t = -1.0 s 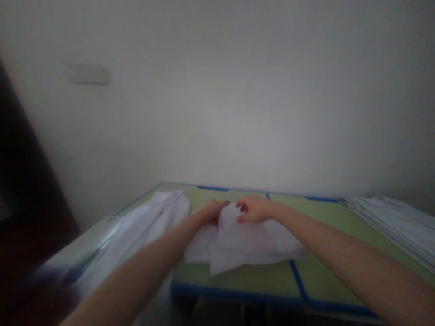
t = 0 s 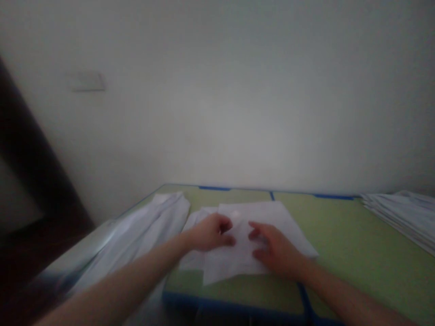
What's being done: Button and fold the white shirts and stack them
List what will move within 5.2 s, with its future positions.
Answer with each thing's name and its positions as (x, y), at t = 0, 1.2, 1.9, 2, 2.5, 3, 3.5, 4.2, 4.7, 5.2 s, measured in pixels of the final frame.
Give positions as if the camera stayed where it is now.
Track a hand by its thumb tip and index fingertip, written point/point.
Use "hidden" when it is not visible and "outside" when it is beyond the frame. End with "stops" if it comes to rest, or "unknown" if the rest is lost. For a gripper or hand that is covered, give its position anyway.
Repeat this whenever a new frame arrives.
folded white shirt: (251, 237) (249, 241) (244, 246) (242, 247) (246, 246) (246, 234) (251, 233) (252, 234) (242, 233) (241, 235)
left hand: (233, 244)/(226, 239) (228, 253)/(229, 240) (214, 280)/(212, 288) (212, 282)/(208, 293) (211, 281)/(199, 291) (210, 287)/(215, 280) (212, 232)/(205, 249) unknown
right hand: (257, 253)/(251, 223) (248, 243)/(240, 231) (234, 240)/(229, 233) (233, 238)/(232, 232) (223, 237)/(220, 222) (229, 297)/(219, 249) (235, 252)/(231, 251) (219, 254)/(214, 244) (197, 259)/(193, 245) (194, 276)/(192, 268)

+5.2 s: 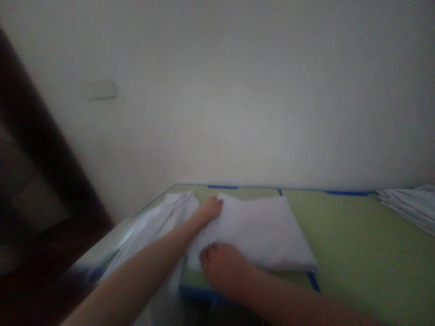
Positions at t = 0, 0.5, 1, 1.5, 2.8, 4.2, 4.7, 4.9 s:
folded white shirt: (251, 232) (250, 230) (243, 233) (248, 235) (245, 240) (302, 294) (288, 242) (283, 243)
left hand: (221, 201)/(218, 207) (233, 217)/(236, 205) (235, 246)/(232, 214) (233, 247)/(229, 213) (194, 312)/(225, 239) (224, 265)/(234, 244) (261, 198)/(260, 197) (258, 202)/(254, 200)
right hand: (207, 271)/(205, 263) (228, 280)/(222, 252) (238, 229)/(242, 213) (267, 210)/(272, 200) (295, 253)/(286, 220) outside (304, 209)/(297, 206) (297, 213)/(292, 210)

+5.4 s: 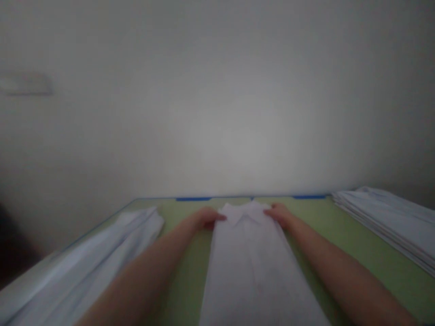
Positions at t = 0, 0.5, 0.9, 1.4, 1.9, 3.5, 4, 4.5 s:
folded white shirt: (253, 263) (277, 202) outside outside (407, 247) (377, 204) stops
left hand: (228, 217)/(225, 218) (285, 156)/(282, 159) outside unknown
right hand: (264, 213)/(266, 213) (338, 170)/(334, 166) unknown

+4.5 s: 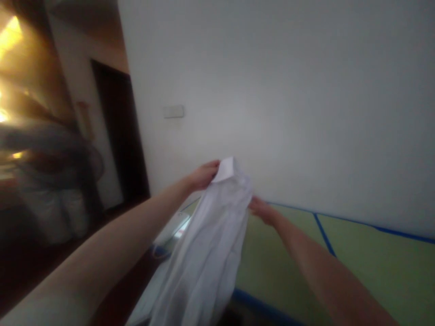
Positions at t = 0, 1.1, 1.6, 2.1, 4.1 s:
unfolded white long-sleeved shirt: (207, 249) (317, 292) (309, 209) (297, 254) (310, 280)
left hand: (226, 172)/(230, 170) (264, 10)/(248, 53) unknown

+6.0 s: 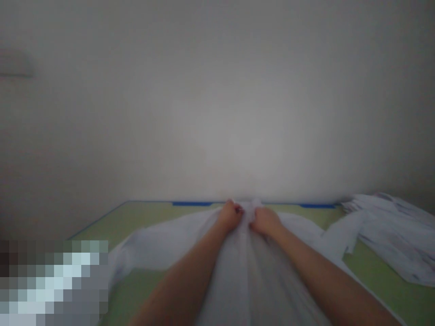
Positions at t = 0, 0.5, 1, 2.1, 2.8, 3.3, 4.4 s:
left hand: (243, 211)/(242, 211) (245, 211)/(245, 211) (246, 210)/(246, 210) (249, 213)/(250, 212) stops
right hand: (252, 225)/(255, 218) (252, 208)/(249, 213) (254, 212)/(251, 217) stops

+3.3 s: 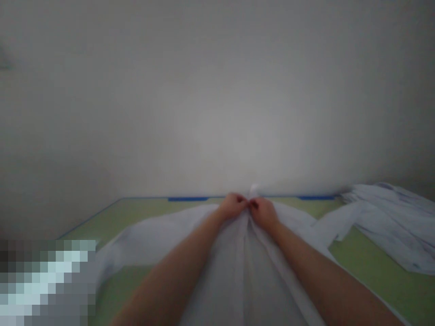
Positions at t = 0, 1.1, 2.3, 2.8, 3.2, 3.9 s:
unfolded white long-sleeved shirt: (247, 272) (246, 273) (247, 263) (248, 264) (247, 262) (250, 261)
left hand: (248, 203)/(248, 206) (248, 206)/(248, 206) (240, 202)/(240, 202) (242, 219)/(240, 220) (242, 224)/(237, 224) (235, 202)/(234, 191)
right hand: (250, 205)/(248, 205) (250, 206)/(247, 209) (264, 204)/(259, 203) (254, 195)/(253, 192) (245, 186)/(245, 183) (251, 187)/(251, 196)

